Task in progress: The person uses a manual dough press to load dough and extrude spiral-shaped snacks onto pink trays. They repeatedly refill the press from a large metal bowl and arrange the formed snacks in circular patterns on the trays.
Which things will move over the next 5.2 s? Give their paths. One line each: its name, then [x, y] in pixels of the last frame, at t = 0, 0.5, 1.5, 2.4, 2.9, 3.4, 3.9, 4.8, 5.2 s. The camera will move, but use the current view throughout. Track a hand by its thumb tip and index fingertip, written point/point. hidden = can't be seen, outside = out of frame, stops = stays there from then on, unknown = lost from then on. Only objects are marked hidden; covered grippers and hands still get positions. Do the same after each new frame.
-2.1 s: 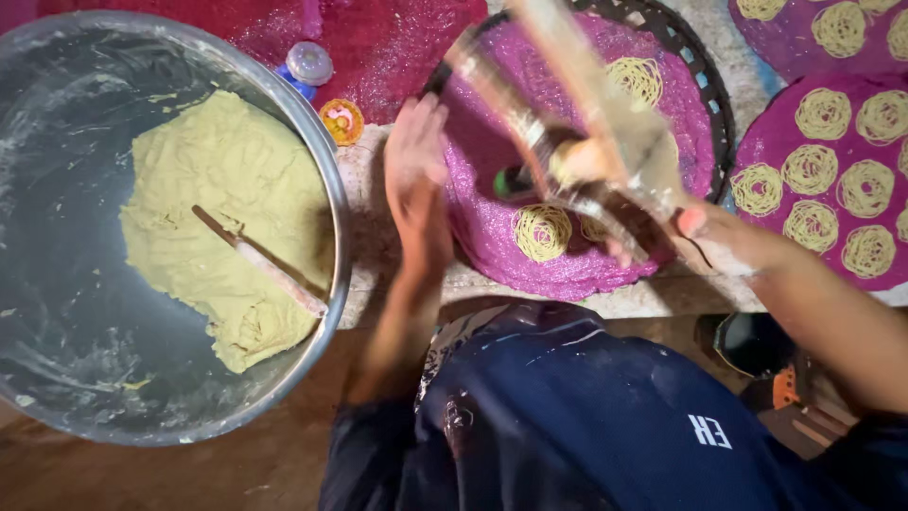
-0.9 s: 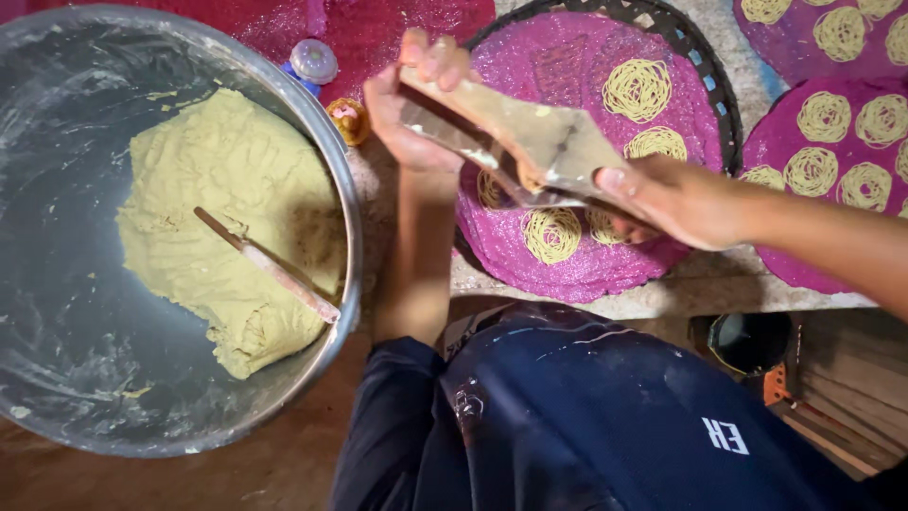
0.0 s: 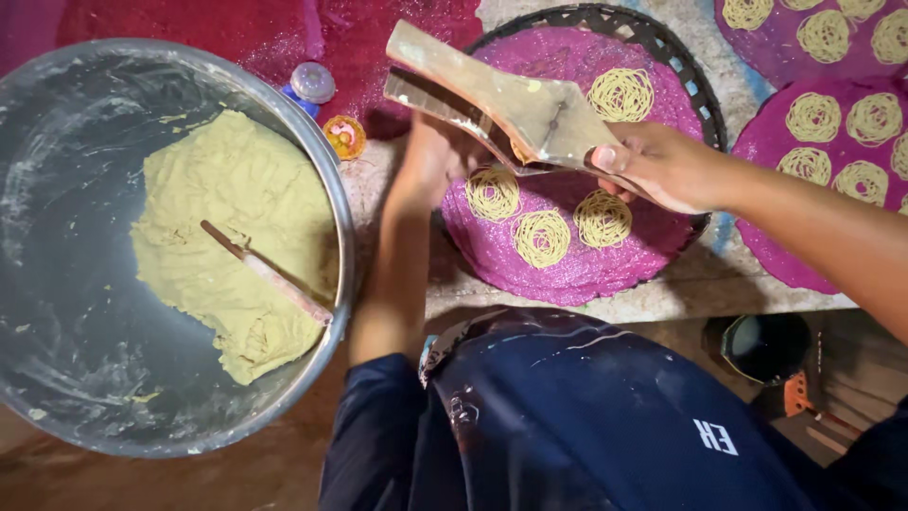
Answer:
wooden hand dough press: [528, 125] [569, 112] [584, 118] [604, 86] [624, 61] [592, 58] [576, 60] [589, 33] [611, 13]
left hand: [431, 89]/[472, 97] [485, 182]/[463, 132] [454, 29]/[480, 51] [495, 35]/[552, 39] [526, 169]/[522, 124] outside outside outside [531, 96]/[540, 70]
right hand: [598, 153]/[587, 170] [650, 152]/[625, 172] [647, 129]/[663, 177] [670, 113]/[669, 141] [693, 95]/[683, 134] [656, 74]/[649, 100] [640, 70]/[643, 111] [655, 49]/[664, 78] [668, 47]/[672, 64]

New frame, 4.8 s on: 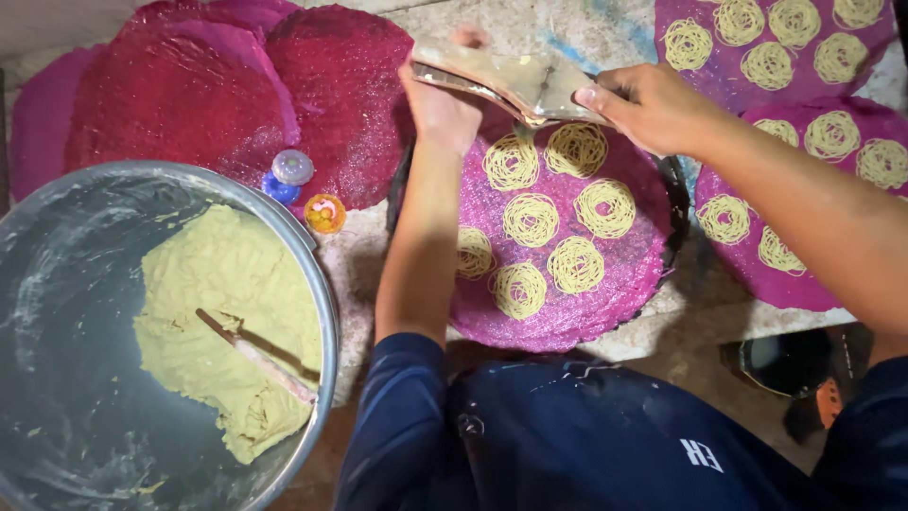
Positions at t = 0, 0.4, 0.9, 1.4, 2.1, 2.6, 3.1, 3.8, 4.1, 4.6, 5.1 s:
wooden hand dough press: [522, 88] [537, 68] [467, 185] [474, 497] [45, 417] [5, 433] outside [119, 371] [87, 397] [86, 410] outside
flat dough spatula stick: [257, 356] [257, 356] [257, 356] [257, 356] [257, 356] [231, 375] [304, 401] [267, 249] [201, 341] [220, 319] [106, 283]
left hand: [418, 60]/[461, 48] [487, 146]/[490, 122] [485, 210]/[486, 168] [404, 435]/[415, 465] [118, 457]/[116, 431] [70, 423]/outside [51, 418]/outside [181, 394]/[124, 350] [147, 397]/[90, 370] [149, 408]/[37, 383] [30, 398]/outside
right hand: [581, 96]/[599, 116] [593, 91]/[605, 102] [579, 252]/[578, 165] outside/[610, 469] [261, 346]/[226, 315] [237, 392]/[262, 370] [305, 410]/[277, 406] [176, 392]/[169, 373] [154, 421]/[166, 413] [155, 430]/[167, 415] [77, 405]/outside

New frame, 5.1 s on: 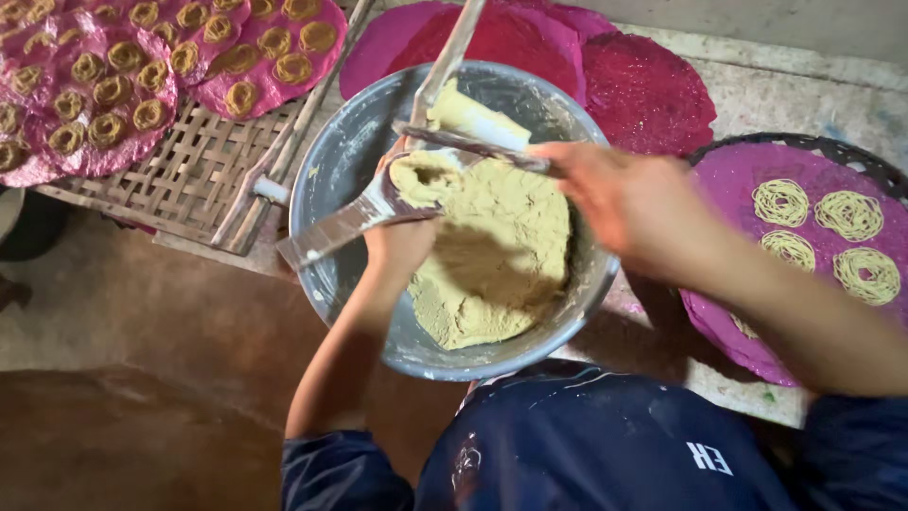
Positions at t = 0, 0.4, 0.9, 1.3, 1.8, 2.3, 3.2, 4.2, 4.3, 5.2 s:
wooden hand dough press: [426, 156] [414, 150] [380, 118] [711, 262] [848, 352] outside [853, 234] [800, 198] [813, 197] [813, 197]
flat dough spatula stick: [482, 149] [508, 181] [475, 256] [477, 243] [478, 229] stops
pink mesh sheet with dough spirals: [802, 253] [802, 253] [802, 253] [802, 253] [802, 253] [800, 260] [837, 244] stops
round black plastic basket tray: [802, 247] [802, 247] [802, 247] [802, 247] [802, 247] [794, 253] [829, 241] stops
left hand: [441, 185]/[409, 125] [445, 179]/[401, 109] [410, 165]/[403, 146] [636, 312]/[645, 250] [815, 402]/[836, 363] [709, 182]/[692, 151] [719, 149]/[782, 131] [679, 132]/[702, 135] [691, 133]/[714, 136] [713, 185]/[731, 205]
right hand: [554, 178]/[531, 138] [539, 214]/[518, 185] [515, 274]/[485, 241] [859, 213]/[846, 98] [869, 395]/[906, 322] outside outside/[841, 333] [835, 238]/[841, 298] [851, 234]/[859, 287] [873, 236]/[857, 272]

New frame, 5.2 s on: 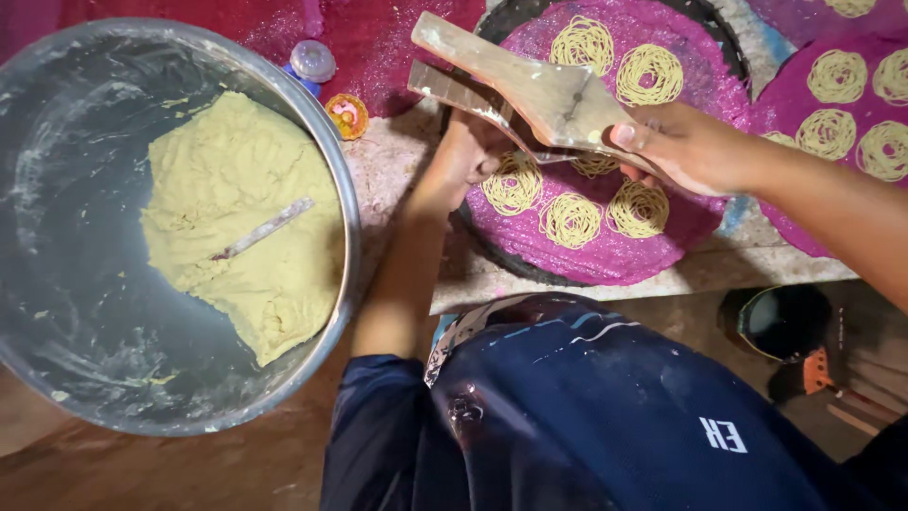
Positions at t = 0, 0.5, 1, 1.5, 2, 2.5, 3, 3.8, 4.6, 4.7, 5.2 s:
wooden hand dough press: [550, 111] [626, 93] [710, 151] [735, 156] [736, 153] [746, 149] [532, 16] [343, 63] stops
pink mesh sheet with dough spirals: [607, 142] [607, 142] [598, 150] [601, 146] [599, 146] [593, 146] [593, 149] [599, 179] [593, 176] [597, 175] [832, 148]
round black plastic basket tray: [602, 139] [602, 139] [602, 139] [602, 139] [602, 139] [602, 139] [586, 139] [594, 169] stops
left hand: [470, 100]/[503, 111] [471, 196]/[491, 166] [488, 170]/[503, 150] [485, 170]/[506, 146] [482, 175]/[506, 140] [434, 145]/[435, 101] [454, 201]/[433, 171] [470, 191]/[456, 159] [483, 150]/[472, 144] [492, 143]/[482, 142] [796, 56]/[791, 38]
right hand: [620, 134]/[624, 166] [701, 133]/[640, 143] [793, 221]/[686, 209] [811, 222]/[695, 201] [804, 225]/[687, 206] [811, 228]/[703, 185] [559, 98]/[552, 52] [703, 122]/[727, 88] [741, 165]/[736, 152] [746, 165]/[741, 143] outside

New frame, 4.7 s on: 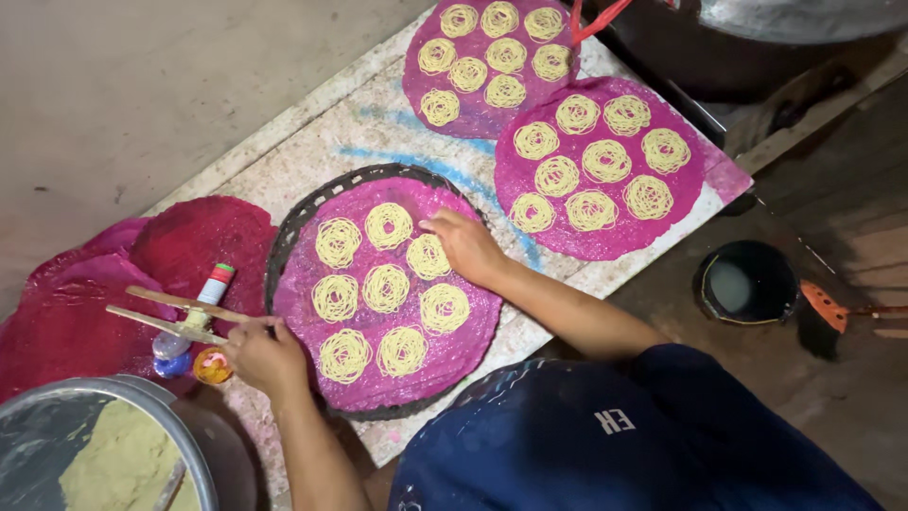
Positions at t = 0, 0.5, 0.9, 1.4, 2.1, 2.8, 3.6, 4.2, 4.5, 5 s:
wooden hand dough press: [196, 317] [196, 317] [196, 317] [196, 317] [203, 294] [321, 275] [309, 284] [305, 259] [293, 269] [309, 243]
pink mesh sheet with dough spirals: [386, 291] [502, 183] [572, 154] [496, 140] stops
left hand: [281, 320]/[272, 323] [383, 173]/[375, 167] [462, 122]/[452, 109] [266, 370]/[256, 360] [266, 403]/[252, 389] [170, 302]/[196, 289] [176, 314]/[202, 309] [172, 292]/[193, 284] [254, 286]/[282, 272] [313, 332]/[279, 307]
right hand: [442, 232]/[425, 223] [600, 142]/[586, 116] [667, 127]/[669, 101] [400, 231]/[382, 214] [231, 326]/[222, 278] [356, 256]/[388, 284] [321, 263]/[372, 279] [328, 240]/[374, 250] [307, 252]/[348, 261] [333, 224]/[373, 244]

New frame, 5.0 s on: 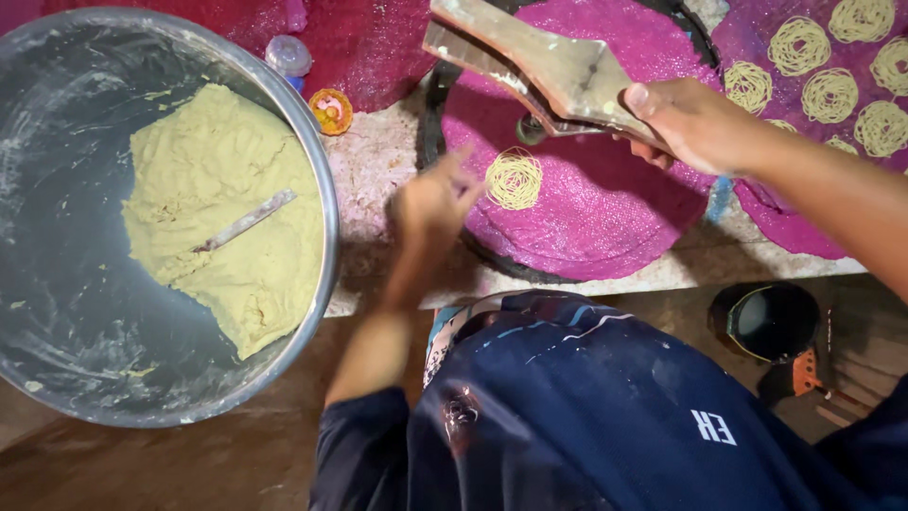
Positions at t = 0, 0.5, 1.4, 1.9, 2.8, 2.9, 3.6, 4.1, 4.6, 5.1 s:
wooden hand dough press: [560, 82] [513, 193] [248, 360] outside outside outside [39, 285] [61, 253] [40, 280] outside
flat dough spatula stick: [247, 221] [247, 221] [247, 221] [204, 218] [248, 281] [254, 284] [236, 197] [169, 259] [155, 269] [150, 245]
left hand: [488, 189]/[472, 135] [532, 251]/[544, 169] [216, 390]/[250, 354] outside [20, 337]/outside [10, 336]/outside [105, 315]/[19, 244] [115, 298]/[103, 255] [122, 297]/[62, 250] [28, 293]/outside
right hand: [636, 90]/[636, 141] [630, 227]/[636, 141] [397, 237]/[381, 234] [186, 257]/[168, 244] [211, 316]/[216, 309] [229, 314]/[233, 312] [162, 244]/[163, 226] [91, 326]/[50, 293] [46, 363]/[18, 339] [77, 333]/[59, 310]

